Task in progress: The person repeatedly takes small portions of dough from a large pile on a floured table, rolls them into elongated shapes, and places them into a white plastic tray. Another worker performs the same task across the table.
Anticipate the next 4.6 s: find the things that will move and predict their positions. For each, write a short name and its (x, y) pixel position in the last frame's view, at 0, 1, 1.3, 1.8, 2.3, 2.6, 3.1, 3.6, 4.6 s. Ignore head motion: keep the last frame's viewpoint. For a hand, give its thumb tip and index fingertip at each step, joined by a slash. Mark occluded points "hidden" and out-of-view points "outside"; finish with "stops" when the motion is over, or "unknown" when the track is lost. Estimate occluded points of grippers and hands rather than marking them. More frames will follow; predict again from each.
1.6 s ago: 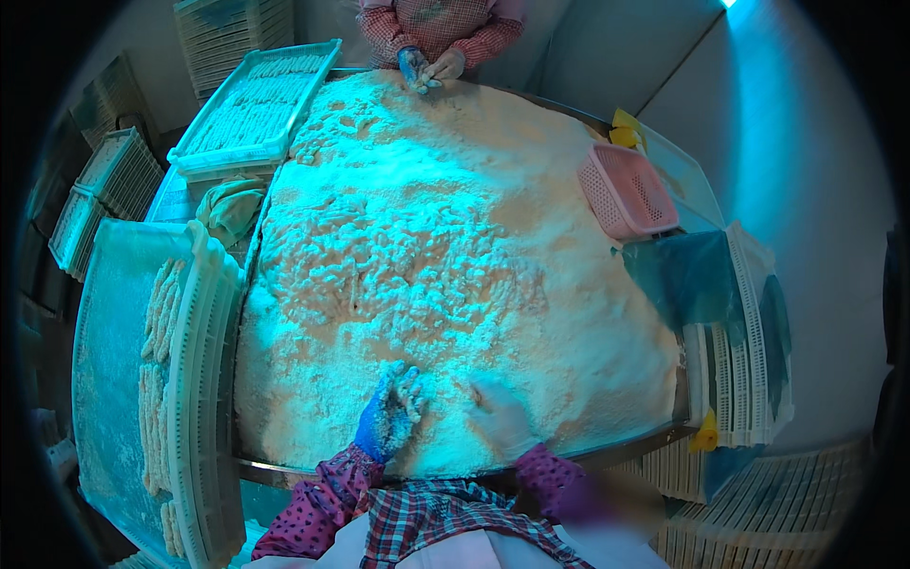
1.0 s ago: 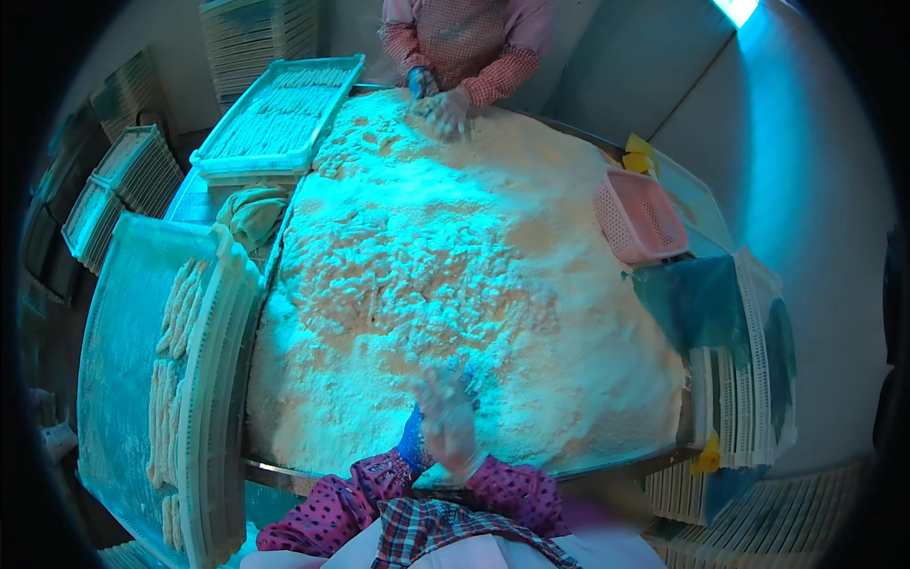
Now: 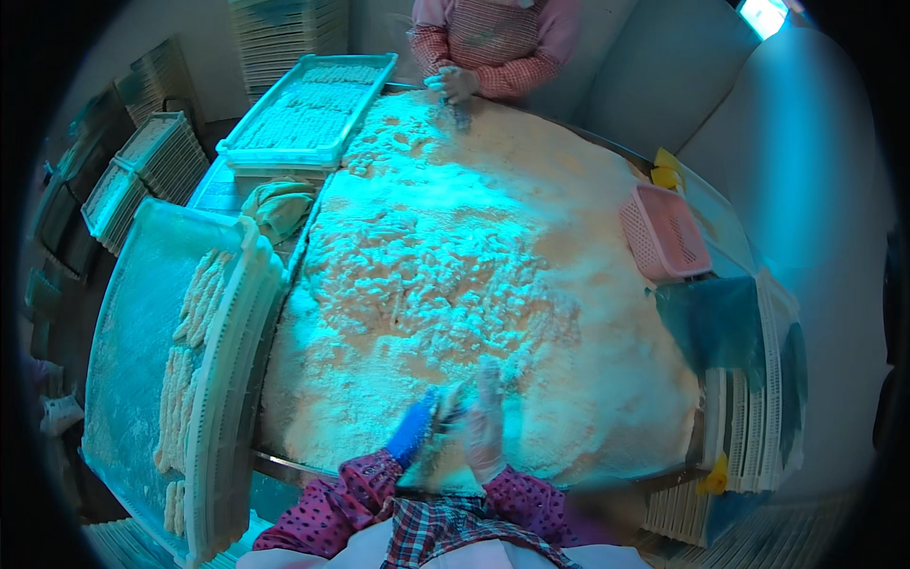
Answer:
floured dough strips: (448, 408) (165, 491) hidden hidden hidden hidden hidden hidden hidden
floured dough strips: hidden hidden hidden (550, 364) (458, 417) (435, 410) (444, 419) (405, 394) (442, 415)
left hand: (440, 407)/(442, 396) (129, 486)/(150, 477) (152, 456)/(163, 442) (477, 431)/(496, 412) (424, 421)/(436, 406) (413, 417)/(421, 395) (428, 428)/(439, 400) (406, 386)/(417, 382) (413, 443)/(395, 399)
right hand: (463, 413)/(473, 376) (415, 280)/(420, 276) (445, 403)/(439, 387) (528, 366)/(539, 363) (501, 408)/(502, 402) (475, 409)/(478, 393) (463, 429)/(471, 404) (487, 420)/(488, 399) (411, 433)/(415, 388)

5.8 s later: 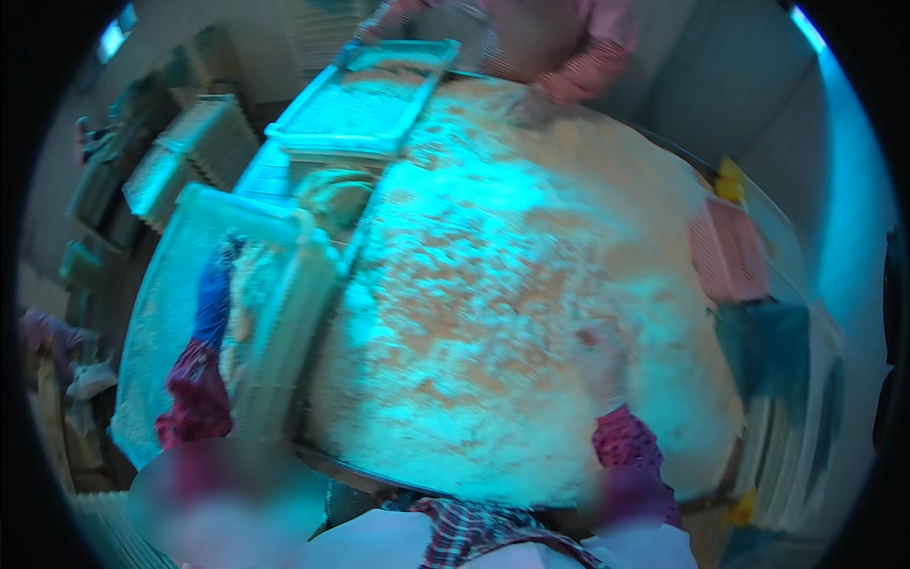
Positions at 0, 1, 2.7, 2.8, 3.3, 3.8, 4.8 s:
floured dough strips: hidden hidden (451, 426) (465, 432) (497, 425) (479, 432) (484, 416)
left hand: (228, 254)/(238, 239) (388, 399)/(387, 387) (428, 399)/(449, 383) (446, 403)/(469, 389) (469, 436)/(467, 394) (470, 411)/(496, 399) (467, 388)/(477, 354)
right hand: (570, 348)/(574, 340) (426, 399)/(429, 377) (518, 438)/(519, 415) (514, 432)/(515, 411) (492, 422)/(501, 383) (485, 439)/(497, 384) (510, 423)/(499, 400)

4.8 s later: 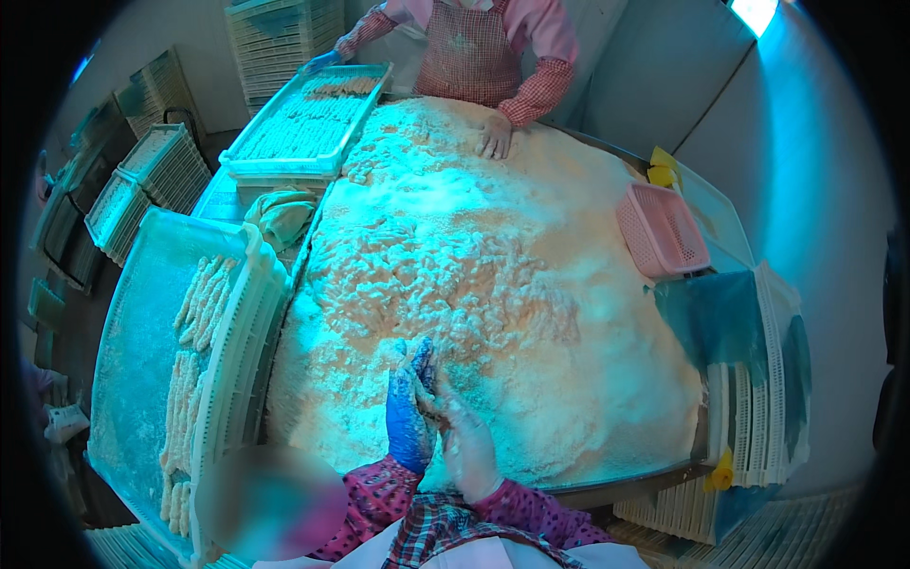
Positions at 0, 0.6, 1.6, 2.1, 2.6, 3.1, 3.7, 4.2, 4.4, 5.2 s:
floured dough strips: (429, 403) (450, 408) (467, 413) (328, 425) (166, 486) hidden hidden hidden hidden hidden
floured dough strips: hidden hidden hidden hidden (492, 249) (478, 330) (461, 422) (452, 395) (444, 418) (125, 353)
left hand: (407, 373)/(414, 344) (452, 406)/(455, 371) (463, 418)/(464, 386) (300, 407)/(324, 390) (132, 466)/(157, 465) (342, 454)/(328, 402) (443, 422)/(455, 405) (449, 405)/(453, 384) (451, 417)/(461, 395) (127, 357)/(142, 344)
right hand: (456, 408)/(444, 389) (469, 424)/(475, 375) (456, 436)/(472, 385) (476, 270)/(479, 261) (494, 255)/(497, 251) (487, 432)/(497, 398) (473, 429)/(481, 397) (488, 406)/(494, 378) (440, 415)/(447, 377) (508, 311)/(510, 297)

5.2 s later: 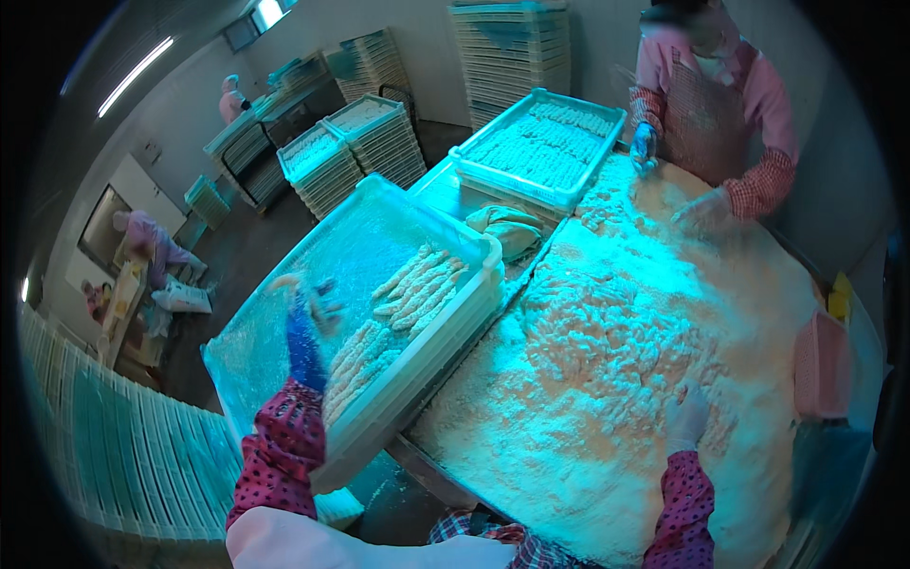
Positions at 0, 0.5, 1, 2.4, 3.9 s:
floured dough strips: (306, 294) (284, 406) hidden hidden hidden
floured dough strips: hidden hidden hidden (575, 458) (558, 386)
left hand: (307, 298)/(327, 293) (299, 341)/(312, 340) (566, 479)/(577, 454) (565, 466)/(580, 445) (528, 356)/(559, 353)
right hand: (677, 401)/(684, 388) (681, 416)/(684, 407) (645, 470)/(652, 453) (623, 499)/(628, 483) (722, 430)/(727, 418)

